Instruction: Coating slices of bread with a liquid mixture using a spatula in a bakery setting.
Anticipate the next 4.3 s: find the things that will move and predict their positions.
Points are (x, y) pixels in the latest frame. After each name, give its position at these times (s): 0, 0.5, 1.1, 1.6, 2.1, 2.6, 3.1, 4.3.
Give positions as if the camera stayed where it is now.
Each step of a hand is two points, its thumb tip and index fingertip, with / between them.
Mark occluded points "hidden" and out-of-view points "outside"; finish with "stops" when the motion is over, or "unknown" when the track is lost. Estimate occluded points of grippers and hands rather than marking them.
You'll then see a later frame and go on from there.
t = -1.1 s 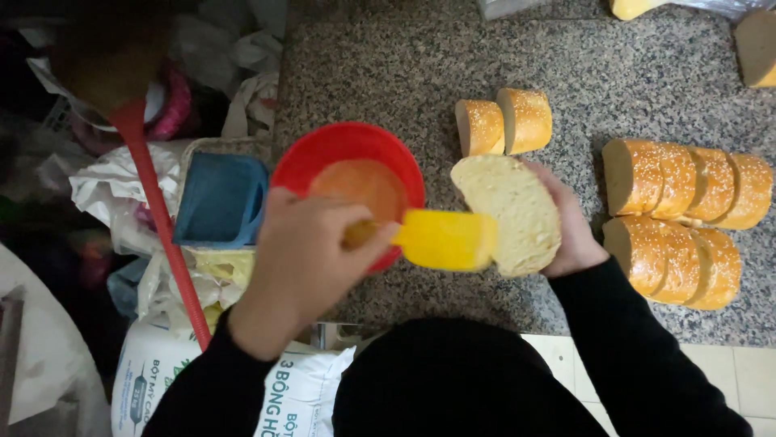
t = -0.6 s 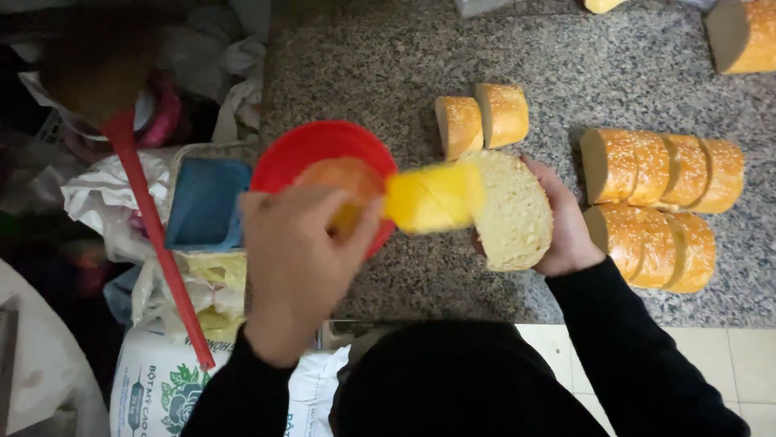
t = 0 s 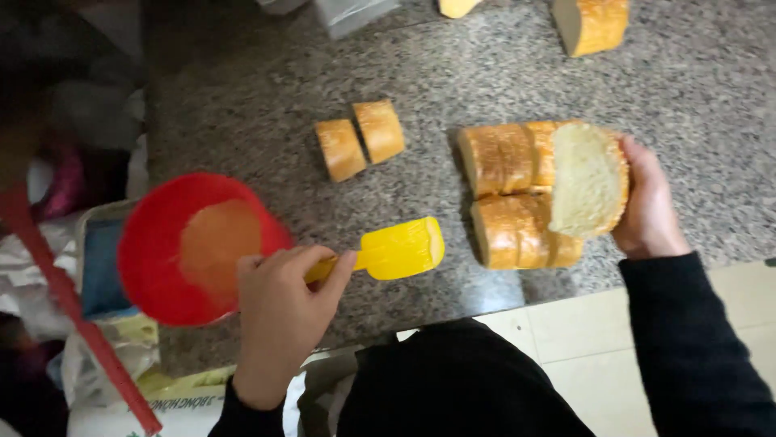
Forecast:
yellow spatula: (381, 254) (455, 240) (462, 236) (435, 159) (417, 135) (398, 133) (332, 166) (200, 253)
sesame bread slice: (588, 180) (594, 236) stops
sesame bread slice: (578, 24) (578, 24) (578, 24) (578, 24) (566, 14) (538, 17) (464, 67) (348, 229)
left hand: (354, 259)/(337, 275) (433, 242)/(414, 257) (443, 238)/(426, 252) (432, 185)/(400, 175) (411, 156)/(381, 142) (394, 157)/(358, 136) (323, 206)/(287, 176) (179, 268)/(183, 280)
right hand: (624, 141)/(589, 135) (613, 207)/(596, 202) (604, 199)/(592, 188) (608, 78)/(612, 70) (566, 34)/(588, 21) (518, 35)/outside (477, 55)/(473, 25) (341, 191)/(318, 205)

